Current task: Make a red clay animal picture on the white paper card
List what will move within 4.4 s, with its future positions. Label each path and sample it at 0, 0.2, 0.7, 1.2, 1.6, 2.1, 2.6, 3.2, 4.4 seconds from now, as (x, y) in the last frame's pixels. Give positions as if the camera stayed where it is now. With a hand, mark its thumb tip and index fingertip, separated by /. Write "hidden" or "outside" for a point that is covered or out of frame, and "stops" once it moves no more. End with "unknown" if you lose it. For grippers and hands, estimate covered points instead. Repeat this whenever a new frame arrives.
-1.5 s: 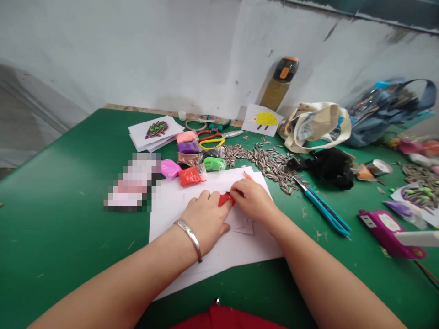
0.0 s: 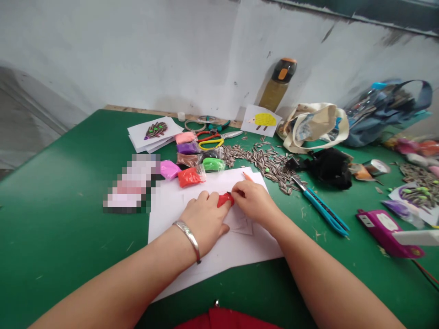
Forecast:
small dark sunflower seed: (230, 193) (234, 194) (230, 201) (233, 200) (231, 203) (233, 198) hidden hidden hidden
flattened red clay piece: (225, 199) (226, 200) (224, 201) (225, 201) (224, 201) (225, 202) (221, 202) (220, 202) (217, 205)
left hand: (227, 227)/(231, 205) (229, 227)/(233, 204) (227, 226)/(229, 207) (227, 227)/(229, 209) (227, 227)/(229, 209) (221, 222)/(229, 210) (218, 216)/(223, 217) (217, 215)/(222, 218) (208, 214)/(222, 218)
right hand: (238, 192)/(236, 201) (241, 193)/(241, 202) (240, 198)/(240, 208) (241, 198)/(240, 208) (238, 199)/(240, 210) (241, 196)/(240, 207) (229, 206)/(226, 209) (225, 209)/(221, 213) (226, 211)/(223, 216)

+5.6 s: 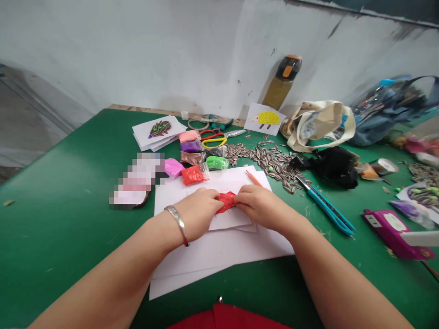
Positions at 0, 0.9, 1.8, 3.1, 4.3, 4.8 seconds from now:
small dark sunflower seed: (234, 202) (237, 194) (238, 195) (236, 191) (235, 191) (232, 191)
left hand: (217, 211)/(228, 214) (221, 215)/(223, 217) (228, 222)/(229, 216) stops
right hand: (238, 203)/(235, 209) (247, 190)/(245, 200) (247, 193)/(248, 202) (244, 189)/(244, 200) (242, 189)/(242, 199) (240, 189)/(239, 198)

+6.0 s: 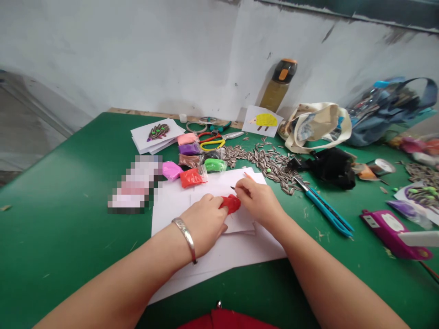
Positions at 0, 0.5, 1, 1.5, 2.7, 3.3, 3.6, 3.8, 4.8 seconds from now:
small dark sunflower seed: (233, 188) (232, 195) (230, 194) (231, 192) (228, 194) (226, 195) (225, 195) (226, 195) (228, 194)
right hand: (242, 188)/(238, 196) (239, 191)/(236, 197) (239, 190)/(236, 198) (239, 190)/(238, 198) (236, 194)/(233, 200) (236, 193)/(234, 199) (234, 193)/(233, 200) (234, 194)/(232, 200) (238, 191)/(236, 199)

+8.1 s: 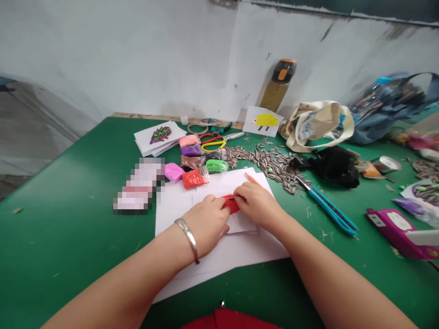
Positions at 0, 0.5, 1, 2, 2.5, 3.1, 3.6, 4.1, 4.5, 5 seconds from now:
small dark sunflower seed: (233, 198) (240, 186) (238, 200) (237, 196) (237, 197) (239, 201) (237, 207) stops
right hand: (240, 195)/(237, 204) (249, 188)/(246, 193) (248, 196)/(242, 204) (246, 194)/(244, 201) (245, 195)/(244, 203) (249, 198)/(248, 207) (247, 203)/(246, 211) stops

